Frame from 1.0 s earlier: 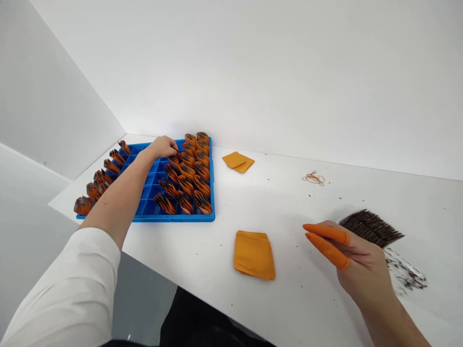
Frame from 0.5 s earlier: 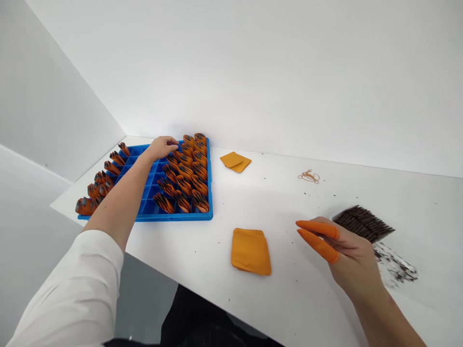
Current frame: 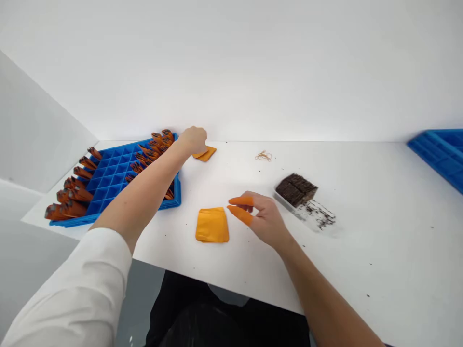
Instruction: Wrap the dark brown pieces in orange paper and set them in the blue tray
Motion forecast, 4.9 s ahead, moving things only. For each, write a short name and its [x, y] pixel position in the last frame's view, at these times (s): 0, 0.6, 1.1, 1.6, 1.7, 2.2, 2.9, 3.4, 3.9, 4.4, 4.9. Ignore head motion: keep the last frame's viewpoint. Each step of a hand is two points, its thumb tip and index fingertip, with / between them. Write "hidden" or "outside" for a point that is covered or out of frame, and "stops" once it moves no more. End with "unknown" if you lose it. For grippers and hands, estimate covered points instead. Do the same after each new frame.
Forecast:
orange paper sheet: [200, 154] [208, 151] [210, 135] [228, 200] [232, 199] [226, 196] [227, 196] [229, 196] stops
clear plastic box of dark brown pieces: [305, 200] [305, 200] [305, 200] [305, 200] [305, 200] [298, 197] [292, 212] stops
left hand: [203, 148]/[204, 138] [206, 158]/[203, 153] [208, 137]/[203, 139] [226, 205]/[217, 207] [228, 203]/[218, 206] [211, 214]/[223, 198] [221, 203]/[219, 201] [226, 201]/[219, 202] [228, 202]/[217, 206] stops
right hand: [235, 207]/[233, 206] [229, 214]/[227, 211] [225, 213]/[225, 210] [376, 203]/[381, 196] [365, 203]/[374, 195] [339, 211]/[337, 202] [338, 236]/[342, 228] [308, 222]/[297, 215] [293, 217]/[285, 208] [293, 213]/[287, 209] [297, 215]/[286, 212]

